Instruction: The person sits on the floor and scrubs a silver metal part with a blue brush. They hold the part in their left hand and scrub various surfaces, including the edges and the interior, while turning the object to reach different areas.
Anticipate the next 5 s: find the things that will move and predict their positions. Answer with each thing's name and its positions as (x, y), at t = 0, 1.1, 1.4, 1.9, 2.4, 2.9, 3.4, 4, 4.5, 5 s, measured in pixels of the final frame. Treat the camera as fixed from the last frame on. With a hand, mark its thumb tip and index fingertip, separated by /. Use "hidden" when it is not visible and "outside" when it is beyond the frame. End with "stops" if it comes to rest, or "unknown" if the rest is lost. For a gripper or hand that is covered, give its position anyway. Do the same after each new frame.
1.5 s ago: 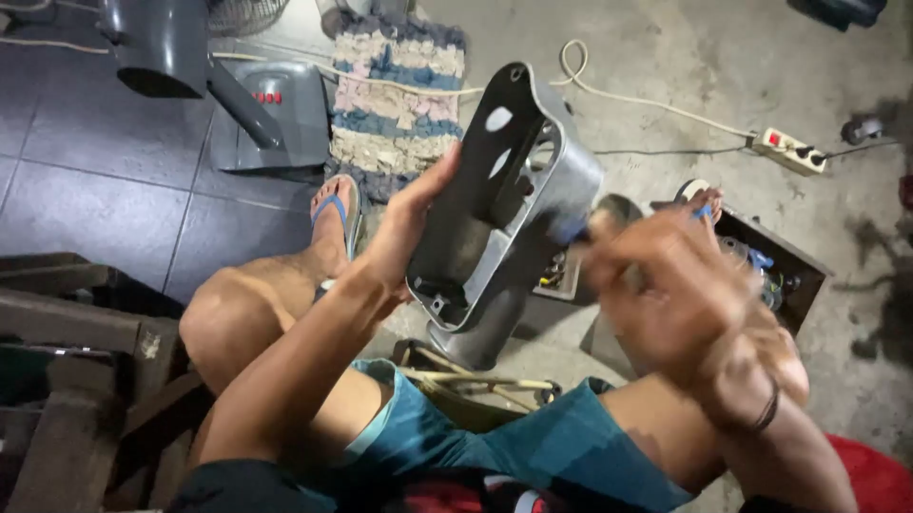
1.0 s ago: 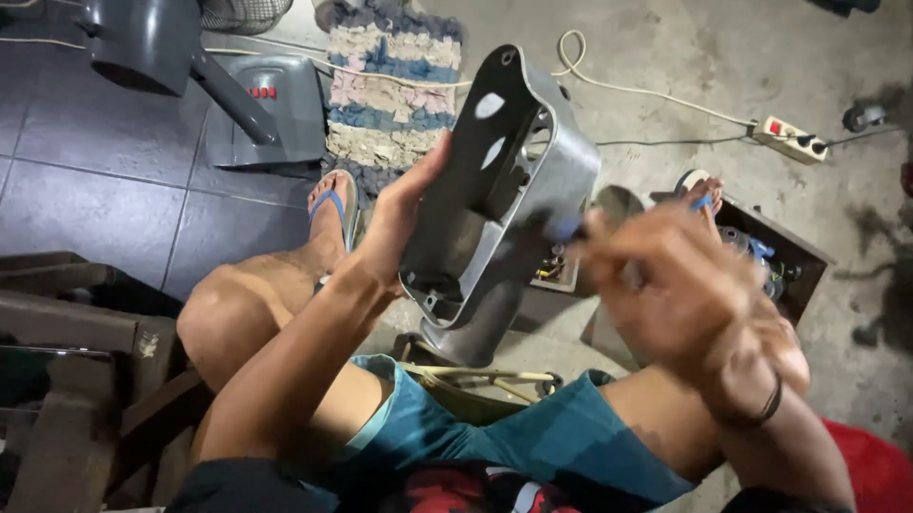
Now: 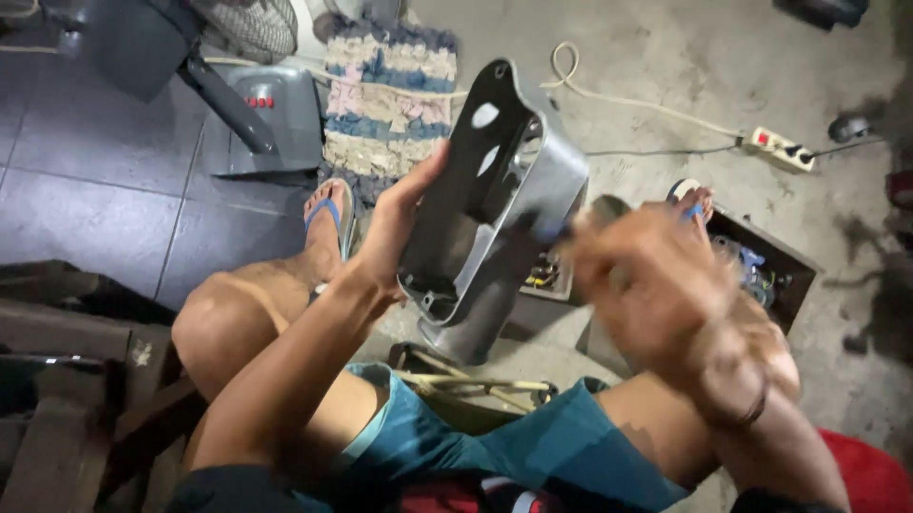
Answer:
silver metal housing: (492, 209) (491, 175) (519, 174) (634, 111) (568, 111) (552, 126) (544, 125) (540, 124) (531, 124) (530, 123)
blue scrub brush: (568, 232) (553, 228) (581, 238) (643, 169) (626, 159) (642, 139) (562, 180) (559, 174) (598, 129) (594, 132)
left hand: (446, 145)/(500, 143) (438, 129)/(493, 143) (454, 132)/(460, 125) (605, 171)/(593, 99) (558, 176)/(542, 160) (561, 201)/(512, 170) (534, 210)/(504, 178) (523, 202)/(500, 168) (522, 205)/(496, 167) (516, 203)/(491, 167)
right hand: (577, 243)/(581, 265) (526, 253)/(531, 209) (529, 285)/(555, 218) (562, 205)/(620, 153) (619, 182)/(612, 149) (648, 165)/(653, 156) (578, 213)/(572, 176) (573, 201)/(567, 178) (608, 169)/(605, 139) (605, 166)/(604, 159)

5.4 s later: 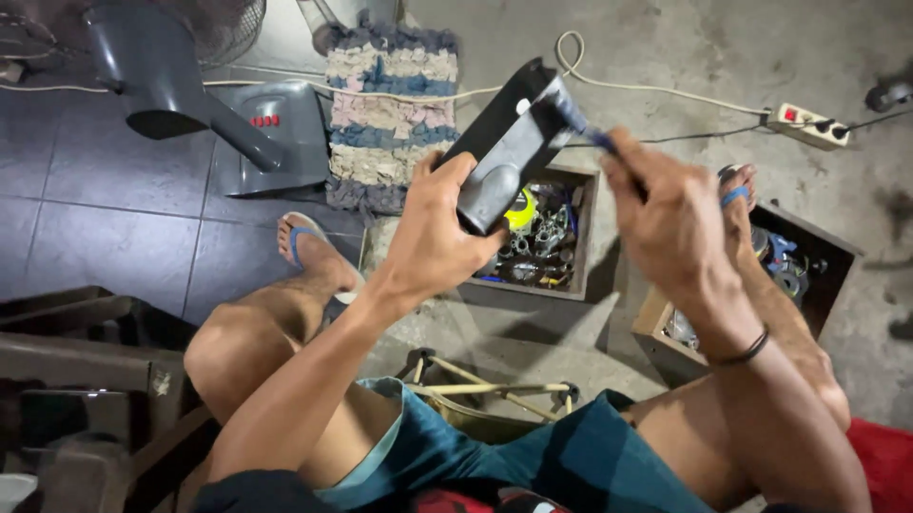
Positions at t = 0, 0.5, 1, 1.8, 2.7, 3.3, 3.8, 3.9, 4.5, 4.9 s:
blue scrub brush: (596, 137) (564, 160) (544, 194) (596, 152) (581, 163) (589, 169) (582, 169) (582, 167) (603, 148) (557, 186)
left hand: (508, 222)/(478, 200) (498, 214)/(470, 193) (494, 221)/(471, 189) (500, 220)/(472, 201) (501, 217)/(471, 195) (501, 220)/(472, 203) (500, 214)/(467, 200) (502, 216)/(472, 199) (502, 219)/(460, 208) (503, 222)/(475, 200)
right hand: (606, 166)/(613, 133) (583, 194)/(582, 160) (557, 223)/(551, 196) (619, 185)/(614, 162) (604, 200)/(597, 156) (601, 204)/(612, 163) (596, 201)/(604, 163) (598, 201)/(604, 160) (610, 188)/(615, 152) (577, 226)/(574, 184)

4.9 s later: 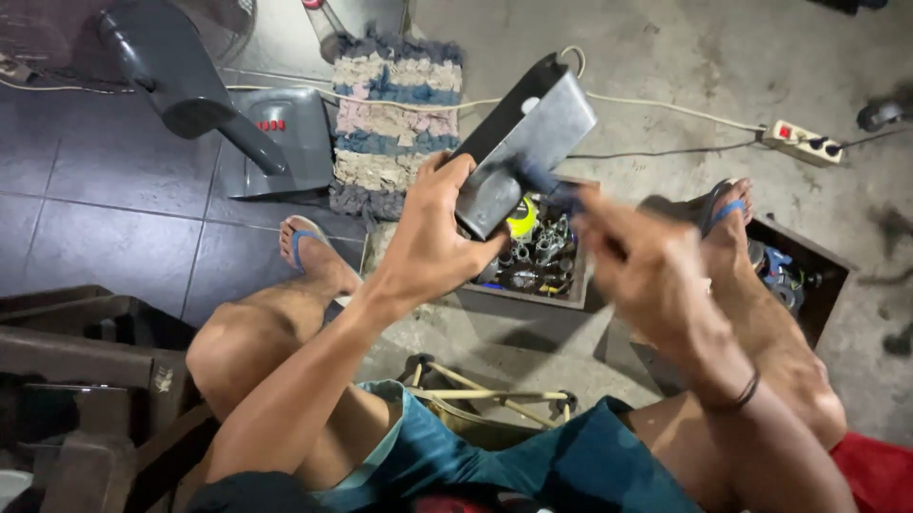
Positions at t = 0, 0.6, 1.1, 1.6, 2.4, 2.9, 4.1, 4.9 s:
blue scrub brush: (564, 194) (573, 190) (585, 185) (562, 210) (606, 180) (576, 207) (579, 210) (624, 172)
left hand: (510, 228)/(483, 206) (520, 224)/(489, 198) (518, 228)/(488, 203) (519, 225)/(485, 207) (521, 233)/(495, 203) (518, 232)/(488, 217) (522, 228)/(488, 214) (533, 236)/(508, 203)
right hand: (582, 233)/(580, 193) (591, 221)/(593, 181) (602, 218)/(603, 178) (584, 236)/(584, 194) (614, 210)/(630, 170) (588, 244)/(599, 202) (593, 239)/(593, 202) (635, 199)/(645, 163)

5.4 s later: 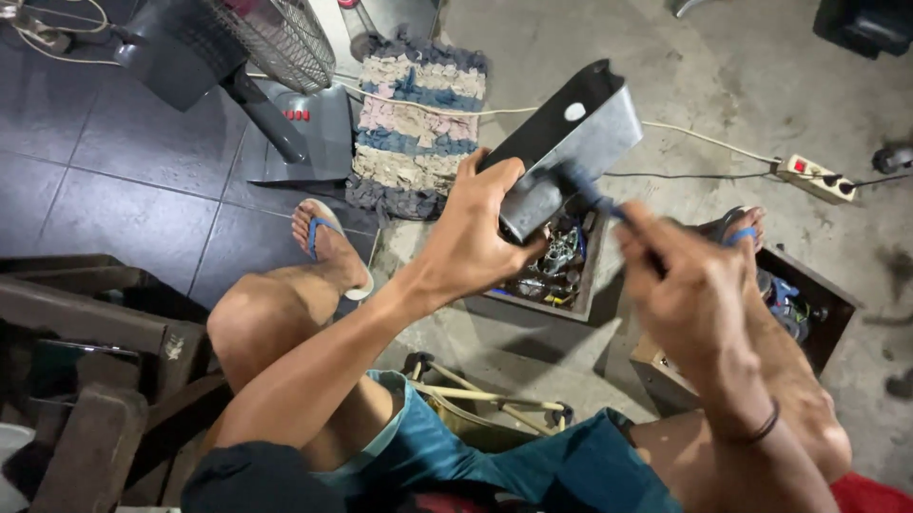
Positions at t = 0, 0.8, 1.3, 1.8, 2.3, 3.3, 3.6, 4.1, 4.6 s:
blue scrub brush: (609, 208) (627, 195) (624, 190) (604, 211) (640, 182) (616, 201) (599, 212) (612, 207) (609, 213)
right hand: (623, 235)/(627, 207) (635, 227)/(646, 189) (634, 222)/(644, 187) (611, 240)/(624, 203) (645, 209)/(657, 180) (627, 233)/(635, 192) (610, 248)/(622, 208) (620, 233)/(626, 204) (624, 244)/(631, 209)

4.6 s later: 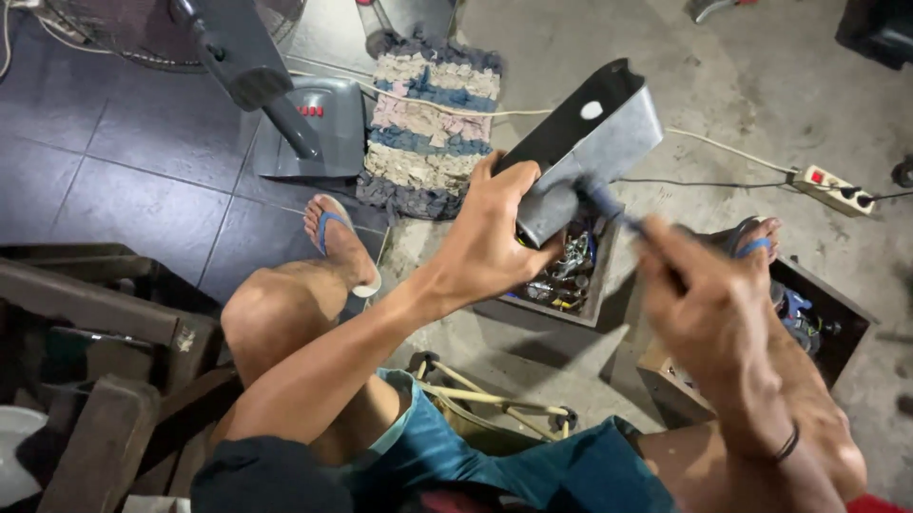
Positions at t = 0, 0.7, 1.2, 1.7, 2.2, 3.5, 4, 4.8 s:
blue scrub brush: (628, 222) (619, 224) (663, 197) (625, 220) (619, 221) (662, 196) (625, 219) (609, 227)
right hand: (642, 254)/(650, 219) (627, 257)/(637, 218) (669, 220)/(679, 189) (635, 247)/(641, 219) (622, 256)/(641, 218) (668, 225)/(684, 191) (634, 249)/(648, 215) (615, 258)/(621, 220)

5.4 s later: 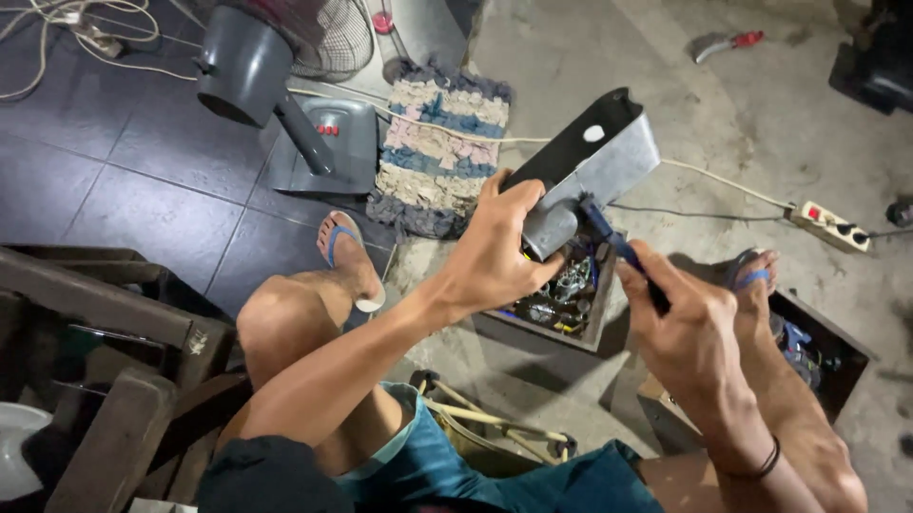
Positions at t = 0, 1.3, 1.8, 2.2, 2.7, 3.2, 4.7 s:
blue scrub brush: (619, 242) (652, 226) (616, 247) (644, 230) (616, 246) (652, 225) (647, 236)
right hand: (623, 274)/(636, 238) (662, 253)/(662, 221) (619, 278)/(628, 245) (652, 257)/(655, 224) (623, 277)/(627, 242) (656, 250)/(663, 222) (658, 268)/(673, 251)

